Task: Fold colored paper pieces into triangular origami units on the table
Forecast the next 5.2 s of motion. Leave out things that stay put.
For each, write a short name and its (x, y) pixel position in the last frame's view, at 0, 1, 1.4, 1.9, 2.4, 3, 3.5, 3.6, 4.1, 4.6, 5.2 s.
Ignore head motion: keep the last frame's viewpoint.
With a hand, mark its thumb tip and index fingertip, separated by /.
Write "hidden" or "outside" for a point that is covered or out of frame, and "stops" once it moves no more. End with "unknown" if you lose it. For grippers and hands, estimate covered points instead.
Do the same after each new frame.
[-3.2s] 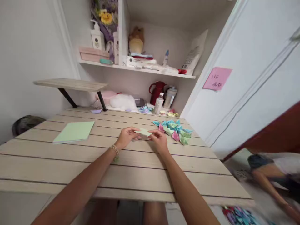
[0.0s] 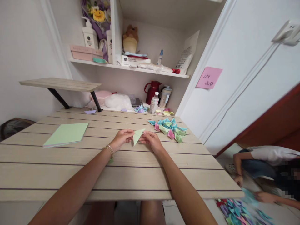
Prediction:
small folded light green origami piece: (138, 136) (140, 135) (137, 138) (136, 143) (135, 138) (141, 135) (141, 137) (141, 137) (139, 138) (137, 130) (139, 130)
left hand: (135, 135)/(134, 133) (137, 133)/(136, 133) (137, 138)/(136, 134) (137, 138)/(138, 136) (135, 134)/(134, 133) (137, 135)/(138, 137) (139, 137)/(138, 132) (140, 137)/(139, 134) (139, 137)/(139, 139) (137, 133)/(136, 132) (138, 137)/(137, 129)
right hand: (143, 134)/(140, 134) (146, 137)/(143, 134) (142, 137)/(140, 135) (138, 144)/(139, 138) (141, 140)/(140, 136) (146, 132)/(145, 136) (144, 133)/(145, 133) (144, 133)/(145, 134) (142, 136)/(143, 133) stops

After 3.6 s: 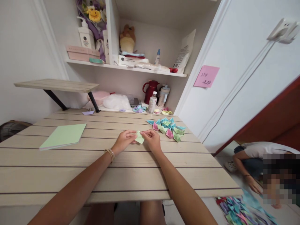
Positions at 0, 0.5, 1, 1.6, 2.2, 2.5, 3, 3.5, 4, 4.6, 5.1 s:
small folded light green origami piece: (140, 137) (138, 138) (135, 130) (137, 130) (137, 132) (137, 132) (137, 138) (136, 140) (136, 140) (135, 135) (137, 135)
left hand: (138, 137)/(137, 135) (137, 137)/(137, 139) (135, 134)/(134, 132) (136, 137)/(135, 129) (134, 135)/(133, 134) (135, 134)/(134, 135) (137, 140)/(136, 139) (138, 145)/(135, 142) (136, 137)/(134, 137) (133, 134)/(132, 134) (138, 139)/(138, 137)
right hand: (142, 133)/(143, 134) (140, 136)/(141, 133) (140, 136)/(140, 134) (140, 137)/(140, 138) (142, 135)/(141, 133) (142, 133)/(142, 135) (139, 137)/(139, 136) (138, 139)/(138, 138) (137, 140)/(137, 135) (138, 138)/(138, 135) (139, 140)/(139, 135)

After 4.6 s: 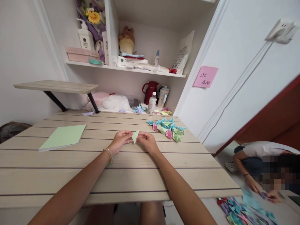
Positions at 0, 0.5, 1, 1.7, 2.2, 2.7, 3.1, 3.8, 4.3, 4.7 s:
small folded light green origami piece: (135, 136) (136, 136) (136, 137) (137, 136) (136, 137) (135, 141) (134, 139) (133, 142) stops
left hand: (133, 135)/(132, 135) (137, 140)/(138, 138) (136, 139)/(137, 133) (136, 138)/(136, 134) (135, 137)/(136, 135) (136, 138)/(135, 139) (134, 136)/(134, 136) (135, 139)/(138, 141) (134, 135)/(135, 136) (134, 135)/(134, 136)
right hand: (138, 139)/(137, 135) (139, 140)/(138, 135) (140, 139)/(137, 134) (135, 142)/(140, 135) (136, 141)/(138, 135) (137, 138)/(137, 138) (138, 137)/(137, 136) (137, 142)/(136, 141) (136, 143)/(136, 145) (135, 144)/(136, 141)

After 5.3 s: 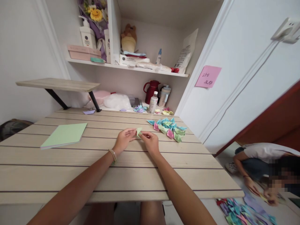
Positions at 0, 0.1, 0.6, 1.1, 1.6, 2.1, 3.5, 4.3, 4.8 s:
left hand: (136, 133)/(136, 130) (138, 136)/(137, 132) (139, 139)/(138, 135) (138, 137)/(137, 135) (137, 136)/(136, 135) (137, 136)/(136, 136) (137, 136)/(139, 135) (134, 131)/(137, 135) (138, 135)/(140, 136)

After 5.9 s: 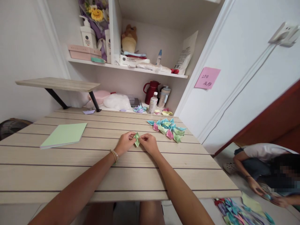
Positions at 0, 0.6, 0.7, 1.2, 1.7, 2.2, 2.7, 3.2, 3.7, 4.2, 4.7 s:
small folded light green origami piece: (137, 139) (135, 137) (137, 137) (170, 126) (167, 131) hidden hidden hidden hidden hidden hidden
light green square paper sheet: (65, 134) (65, 134) (65, 134) (65, 134) (65, 135) (115, 132) (140, 139) (140, 150) (142, 141) (139, 141) (136, 145)
left hand: (135, 140)/(138, 135) (134, 138)/(135, 134) (136, 138)/(136, 134) (116, 135)/(114, 131) (74, 146)/(76, 147) (110, 141)/(112, 139) (136, 140)/(137, 131) (138, 145)/(135, 133) (135, 139)/(131, 136) (134, 137)/(133, 136) (137, 141)/(134, 138)
right hand: (140, 139)/(139, 140) (138, 139)/(138, 138) (140, 138)/(138, 138) (172, 128)/(170, 128) (166, 129)/(165, 125) (138, 147)/(143, 127) (146, 139)/(145, 138) (143, 141)/(144, 133) (149, 131)/(143, 131) (148, 132)/(140, 128) unknown

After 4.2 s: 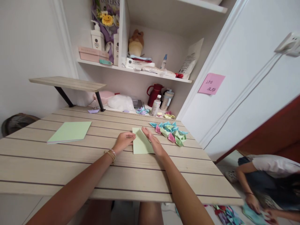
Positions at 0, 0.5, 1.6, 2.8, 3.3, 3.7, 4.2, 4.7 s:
light green square paper sheet: (142, 142) (139, 145) (138, 149) stops
left hand: (136, 137)/(136, 136) (139, 142)/(137, 138) (136, 148)/(138, 140) unknown

